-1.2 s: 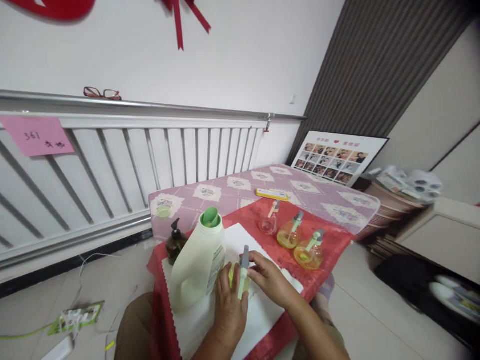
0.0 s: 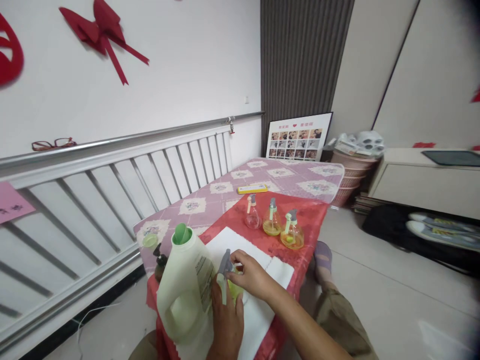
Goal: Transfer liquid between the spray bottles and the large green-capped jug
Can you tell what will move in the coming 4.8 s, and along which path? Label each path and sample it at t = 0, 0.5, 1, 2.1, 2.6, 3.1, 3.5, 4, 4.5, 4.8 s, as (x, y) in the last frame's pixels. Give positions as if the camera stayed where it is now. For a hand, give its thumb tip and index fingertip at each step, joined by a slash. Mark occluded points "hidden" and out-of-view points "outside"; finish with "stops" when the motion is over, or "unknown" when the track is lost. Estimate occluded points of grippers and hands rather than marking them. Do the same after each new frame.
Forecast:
yellow spray bottle with gray trigger head: (229, 280) (230, 279) (228, 277) (230, 275) (228, 274) (226, 276) (225, 273) (231, 272) (236, 271) (237, 272)
left hand: (232, 295)/(226, 280) (232, 293)/(222, 275) (231, 294)/(223, 276) (231, 296)/(222, 269) (231, 295)/(222, 269) (232, 295)/(224, 272) (230, 296)/(224, 272) (237, 296)/(229, 270) stops
right hand: (229, 275)/(231, 268) (230, 274)/(223, 269) (223, 274)/(228, 269) (229, 274)/(221, 267) (223, 277)/(221, 269) (221, 274)/(222, 268) (221, 274)/(223, 261) (226, 272)/(225, 267) (229, 272)/(230, 255) (230, 271)/(231, 266)

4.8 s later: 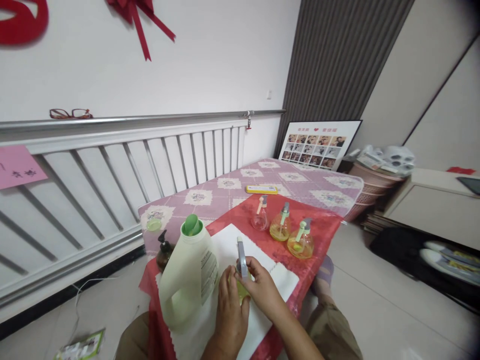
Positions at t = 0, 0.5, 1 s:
right hand: (237, 271)/(238, 266) (241, 274)/(238, 267) (239, 282)/(243, 265)

